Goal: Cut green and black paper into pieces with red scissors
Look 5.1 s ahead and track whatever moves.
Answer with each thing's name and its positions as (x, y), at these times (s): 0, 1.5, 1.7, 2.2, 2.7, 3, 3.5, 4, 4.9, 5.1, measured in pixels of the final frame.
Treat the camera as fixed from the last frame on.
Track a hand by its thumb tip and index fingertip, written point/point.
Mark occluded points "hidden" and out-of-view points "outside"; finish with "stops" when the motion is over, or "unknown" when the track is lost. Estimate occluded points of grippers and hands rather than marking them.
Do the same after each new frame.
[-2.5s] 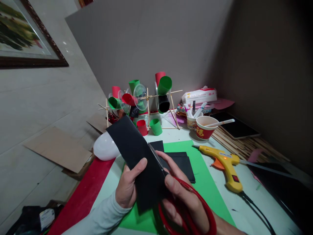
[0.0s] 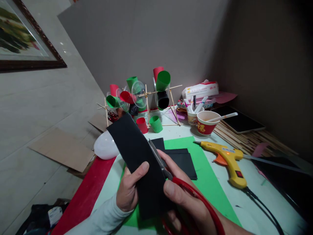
red-handled scissors: hidden (178, 174) (181, 168) (184, 150) (194, 142) (207, 149) stops
black paper strip: (140, 164) (148, 168) (146, 167) (137, 153) (142, 162) (154, 171) (159, 159) (160, 160) (159, 152) (159, 162)
left hand: (149, 161)/(146, 150) (156, 168)/(159, 159) (154, 167)/(158, 155) (146, 154)/(148, 149) (152, 167)/(153, 160) (159, 181)/(161, 169) (146, 167)/(147, 155) (141, 157)/(144, 152) (135, 157)/(133, 137) (136, 164)/(144, 161)

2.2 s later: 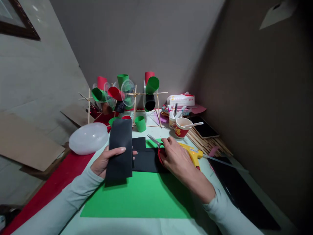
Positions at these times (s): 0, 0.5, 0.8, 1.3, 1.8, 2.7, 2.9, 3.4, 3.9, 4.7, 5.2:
red-handled scissors: (162, 149) (171, 142) (180, 149) stops
black paper strip: (120, 149) (124, 157) (134, 165) (140, 156) (140, 157) (141, 148) (140, 157) (142, 169) (147, 190) (138, 196) (144, 221)
left hand: (128, 150)/(131, 146) (133, 161)/(134, 156) (137, 174)/(140, 164) (126, 162)/(128, 152) (123, 153)/(126, 149) (118, 152)/(119, 132) (118, 158)/(127, 155) (125, 164)/(120, 173) (142, 167)/(145, 167) (127, 183)/(130, 181) (126, 211)/(145, 201)
right hand: (164, 151)/(162, 148) (175, 149)/(172, 144) (145, 154)/(151, 146) (155, 148)/(159, 146) (154, 158)/(161, 149) (164, 146)/(173, 138) (163, 148)/(166, 140) (158, 162)/(155, 160) (150, 171)/(151, 181) (157, 181)/(157, 181) (162, 204)/(149, 187)

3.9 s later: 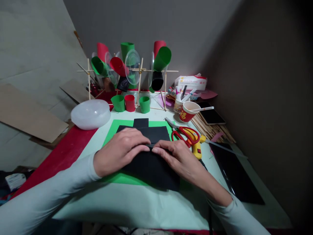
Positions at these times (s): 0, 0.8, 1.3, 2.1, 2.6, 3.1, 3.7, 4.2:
black paper strip: (149, 164) (139, 168) (145, 188) (145, 182) (138, 183) (147, 147) (129, 132) (97, 112)
left hand: (146, 144)/(148, 144) (129, 157)/(132, 156) (128, 179)/(145, 173) (116, 203)/(129, 172) (114, 174)/(123, 161) (114, 139)/(124, 142) (131, 123)/(129, 115) (128, 124)/(125, 117)
right hand: (153, 148)/(154, 157) (158, 159)/(158, 159) (161, 176)/(150, 163) (171, 197)/(168, 173) (168, 170)/(167, 175) (167, 140)/(167, 146) (158, 133)/(159, 138) (172, 132)/(169, 132)

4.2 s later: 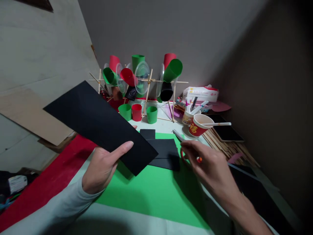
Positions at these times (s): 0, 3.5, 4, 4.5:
red-handled scissors: (188, 149) (174, 176) stops
black paper strip: (104, 125) hidden (114, 134) (111, 133)
right hand: (183, 150)/(180, 149) (163, 181)/(165, 168) (164, 180)/(167, 176) (172, 179)/(166, 175)

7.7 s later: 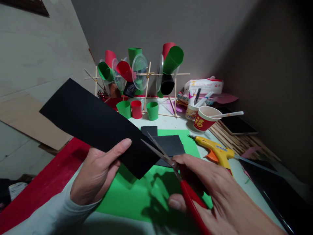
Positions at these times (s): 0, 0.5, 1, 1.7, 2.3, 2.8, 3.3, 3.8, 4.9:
red-handled scissors: (182, 179) (182, 173) (173, 169) (175, 179) (179, 199) stops
black paper strip: (102, 126) (107, 129) (126, 146) (159, 200) (155, 152) (152, 152) (152, 153) (151, 160) (151, 169)
left hand: (132, 137)/(130, 130) (132, 133)/(128, 120) (139, 145)/(139, 127) (144, 163)/(157, 159) (139, 159)/(122, 115) (143, 156)/(144, 151) (147, 161)/(144, 160) (135, 143)/(126, 129) (138, 149)/(139, 153)
right hand: (173, 188)/(179, 189) (178, 180)/(172, 168) (180, 177)/(171, 160) (190, 187)/(174, 188) (176, 180)/(181, 202) (173, 183)/(182, 196) (177, 171)/(183, 185) (173, 176)/(180, 186) (171, 175)/(171, 164)

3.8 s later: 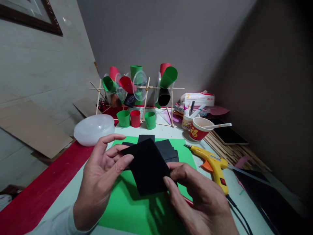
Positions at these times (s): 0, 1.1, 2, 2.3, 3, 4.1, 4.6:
black paper strip: (147, 166) (147, 175) (144, 186) (141, 183) (141, 183) (153, 160) (146, 166)
left hand: (132, 150)/(125, 137) (135, 155)/(136, 160) (132, 157)/(142, 153) (133, 153)/(142, 152) (134, 152)/(141, 152) (148, 168)/(140, 176) (153, 174)/(148, 193)
right hand: (167, 182)/(173, 192) (165, 181)/(166, 170) (162, 184)/(159, 174) (161, 179)/(156, 171) (157, 178)/(154, 174) (168, 163)/(171, 157) (162, 168)/(162, 164)

